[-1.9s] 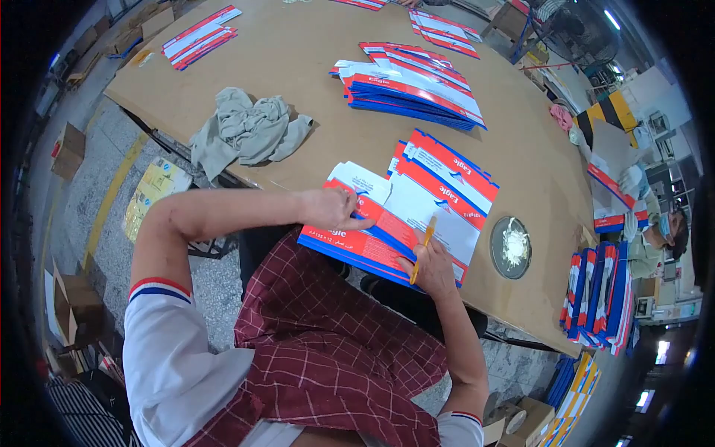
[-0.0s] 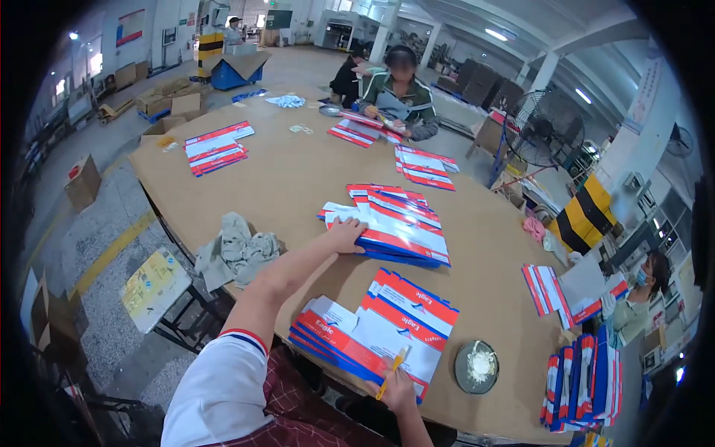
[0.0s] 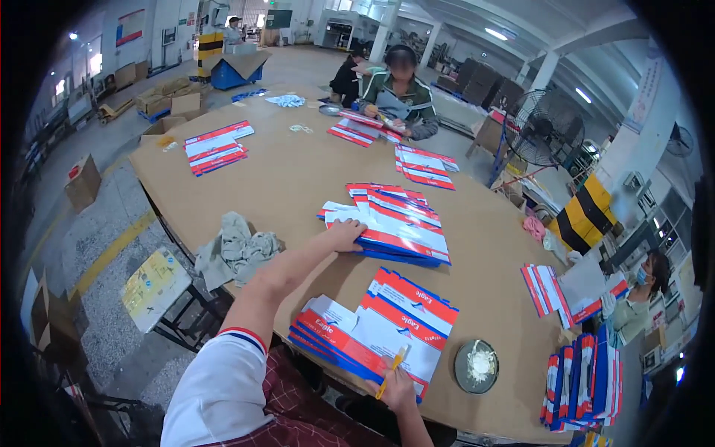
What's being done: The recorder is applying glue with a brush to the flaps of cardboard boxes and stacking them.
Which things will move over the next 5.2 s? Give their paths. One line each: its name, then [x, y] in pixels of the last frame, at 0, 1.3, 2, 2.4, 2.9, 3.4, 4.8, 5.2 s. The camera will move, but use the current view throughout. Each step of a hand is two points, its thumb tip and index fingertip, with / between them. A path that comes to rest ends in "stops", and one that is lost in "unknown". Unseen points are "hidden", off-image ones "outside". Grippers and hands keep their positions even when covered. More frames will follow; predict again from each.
yellow glue brush: [391, 373] [480, 386] [491, 382] [498, 385] [406, 344] [371, 321] [367, 310] [367, 312]
flat red, white and blue Eagle box: [397, 231] [386, 330] [390, 332] [389, 331] [388, 329] stops
left hand: [360, 245]/[363, 228] [324, 316]/[335, 305] [313, 316]/[320, 311] [311, 315]/[319, 311] [317, 319]/[321, 319] stops
right hand: [369, 381]/[386, 371] [480, 389]/[477, 391] [493, 372]/[489, 378] [509, 385]/[500, 388] [422, 337]/[410, 342] [375, 307]/[369, 318] [361, 301]/[361, 314] [360, 303]/[360, 316]

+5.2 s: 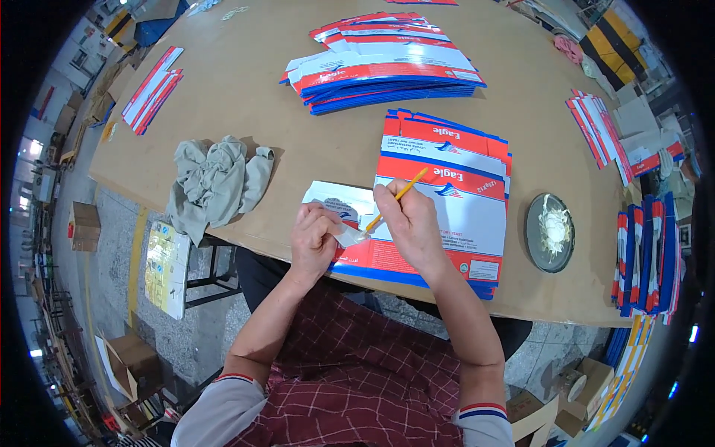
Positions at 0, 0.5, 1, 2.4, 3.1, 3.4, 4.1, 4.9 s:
yellow glue brush: [394, 201] [392, 198] [399, 203] [410, 205] [449, 196] [456, 214] [467, 212] [470, 215]
grey-green cloth: [220, 182] [220, 182] [220, 182] [220, 182] [220, 182] [220, 182] [303, 234] [222, 149]
flat red, white and blue Eagle box: [385, 63] [385, 63] [385, 63] [385, 63] [385, 63] [385, 63] [385, 63] [401, 59]
left hand: [327, 232]/[333, 231] [329, 231]/[333, 231] [325, 234]/[331, 232] [321, 233]/[327, 233] [372, 260]/[364, 225] [364, 259]/[362, 225] [347, 245]/[345, 215] [328, 88]/[313, 57]
right hand: [379, 191]/[386, 209] [379, 185]/[382, 202] [392, 186]/[394, 206] [422, 183]/[406, 202] [476, 185]/[455, 192] [482, 206]/[461, 211] [489, 204]/[474, 210] [489, 209]/[476, 214]

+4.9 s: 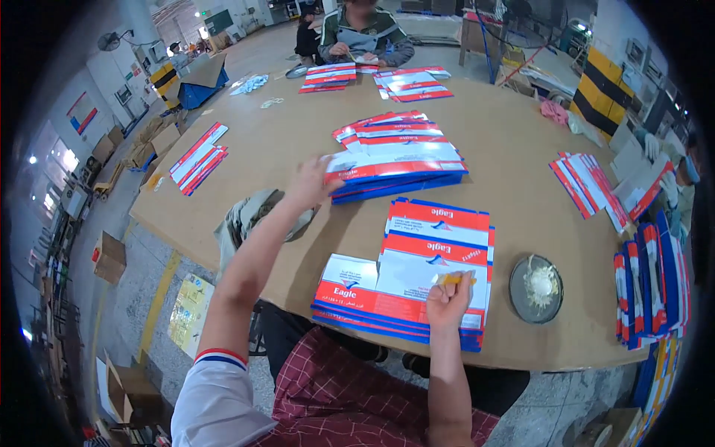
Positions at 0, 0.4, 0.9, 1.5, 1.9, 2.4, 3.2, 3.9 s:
yellow glue brush: [454, 279] [448, 277] [441, 284] [430, 285] [414, 290] [412, 287] [415, 280] [423, 277]
flat red, white and blue Eagle box: [397, 156] [395, 160] [418, 273] stops
left hand: [340, 183]/[330, 157] [346, 194]/[352, 180] [352, 313]/[359, 295] [347, 292]/[357, 280] [347, 297]/[352, 296] stops
right hand: [471, 273]/[458, 278] [469, 267]/[456, 271] [457, 274]/[444, 280] [443, 277]/[433, 284] [411, 283]/[407, 293] [410, 278]/[408, 289] [416, 267]/[414, 278] [432, 264]/[424, 273]

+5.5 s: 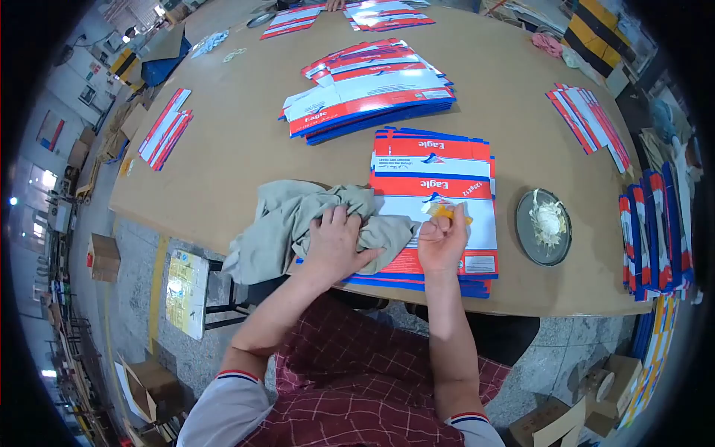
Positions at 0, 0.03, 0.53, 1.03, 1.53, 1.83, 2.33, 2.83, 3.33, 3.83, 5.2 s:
yellow glue brush: [447, 212] [445, 213] [443, 215] [447, 214] [456, 223] [457, 229] [440, 227] [430, 230] [430, 230] [430, 228] [404, 240]
grey-green cloth: [307, 223] [306, 225] [306, 214] [226, 189] stops
flat red, white and blue Eagle box: [369, 89] [369, 89] [369, 89] [369, 89] [382, 105] [414, 206] [420, 217] stops
left hand: [365, 244]/[353, 217] [368, 245]/[355, 219] [361, 213]/[356, 192] [321, 145]/[309, 113] [310, 149]/[319, 129] [332, 276]/[342, 252] [344, 238]/[352, 216] [342, 237]/[357, 218] [342, 239]/[353, 221] [340, 235]/[350, 220] [347, 245]/[335, 252]
right hand: [463, 206]/[453, 210] [462, 206]/[452, 211] [458, 206]/[448, 211] [459, 204]/[451, 210] [476, 210]/[462, 222] [476, 216]/[463, 224] [457, 215]/[446, 223] [439, 217]/[432, 223] [438, 217]/[433, 223] [439, 215]/[433, 222] [404, 229]/[399, 245]

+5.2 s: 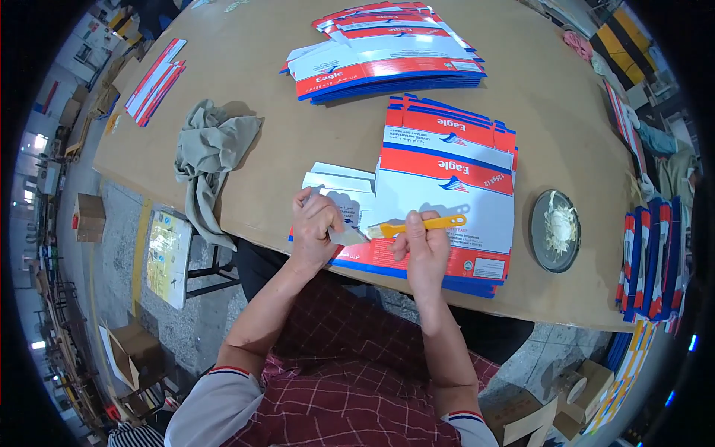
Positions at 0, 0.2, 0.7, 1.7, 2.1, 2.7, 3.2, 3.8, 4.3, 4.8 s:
yellow glue brush: [413, 226] [416, 226] [414, 227] [402, 237] [402, 229] [412, 221] [414, 216] [415, 217] [430, 216] [437, 206]
right hand: [415, 213]/[407, 230] [415, 214]/[410, 228] [414, 216]/[406, 230] [385, 227]/[388, 238] [386, 220]/[389, 231] [403, 210]/[401, 226] [401, 207]/[401, 223] [406, 206]/[404, 222] [437, 199]/[434, 206] [450, 192]/[443, 201]

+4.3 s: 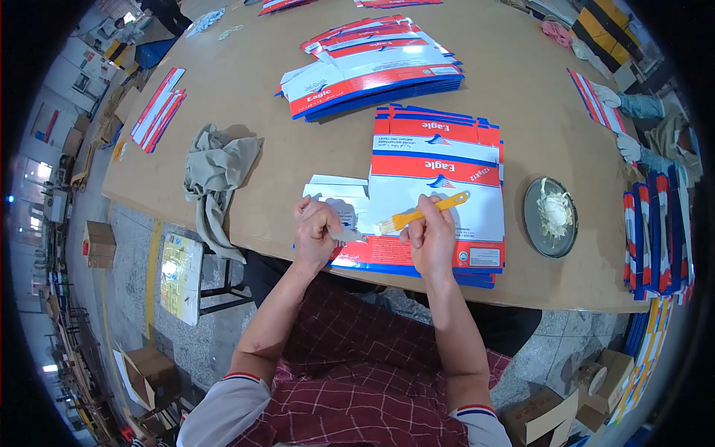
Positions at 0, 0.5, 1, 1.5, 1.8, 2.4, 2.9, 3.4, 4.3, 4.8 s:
yellow glue brush: [421, 213] [429, 204] [436, 205] [449, 203] [446, 202] [440, 204] [437, 196] [438, 203] [429, 204] [414, 217]
grey-green cloth: [218, 170] [218, 170] [218, 170] [308, 210] [312, 210] [317, 204] [246, 180] [236, 175] stops
flat red, white and blue Eagle box: [372, 66] [372, 66] [372, 66] [372, 66] [372, 66] [372, 66] [372, 66] [379, 71] [416, 191] [412, 188]
left hand: [335, 222]/[331, 226] [370, 264]/[362, 227] [267, 177]/[244, 154] [324, 227]/[314, 200] [359, 236]/[347, 215] [366, 219]/[355, 196] [242, 148]/[225, 126] [319, 108]/[316, 85] [333, 219]/[341, 197] [324, 232]/[325, 231]
right hand: [426, 197]/[425, 204] [439, 189]/[433, 198] [446, 191]/[441, 196] [459, 193]/[452, 199] [458, 193]/[452, 197] [456, 194]/[447, 200] [450, 183]/[442, 195] [452, 192]/[445, 200] [444, 191]/[436, 198] [412, 205]/[410, 217]

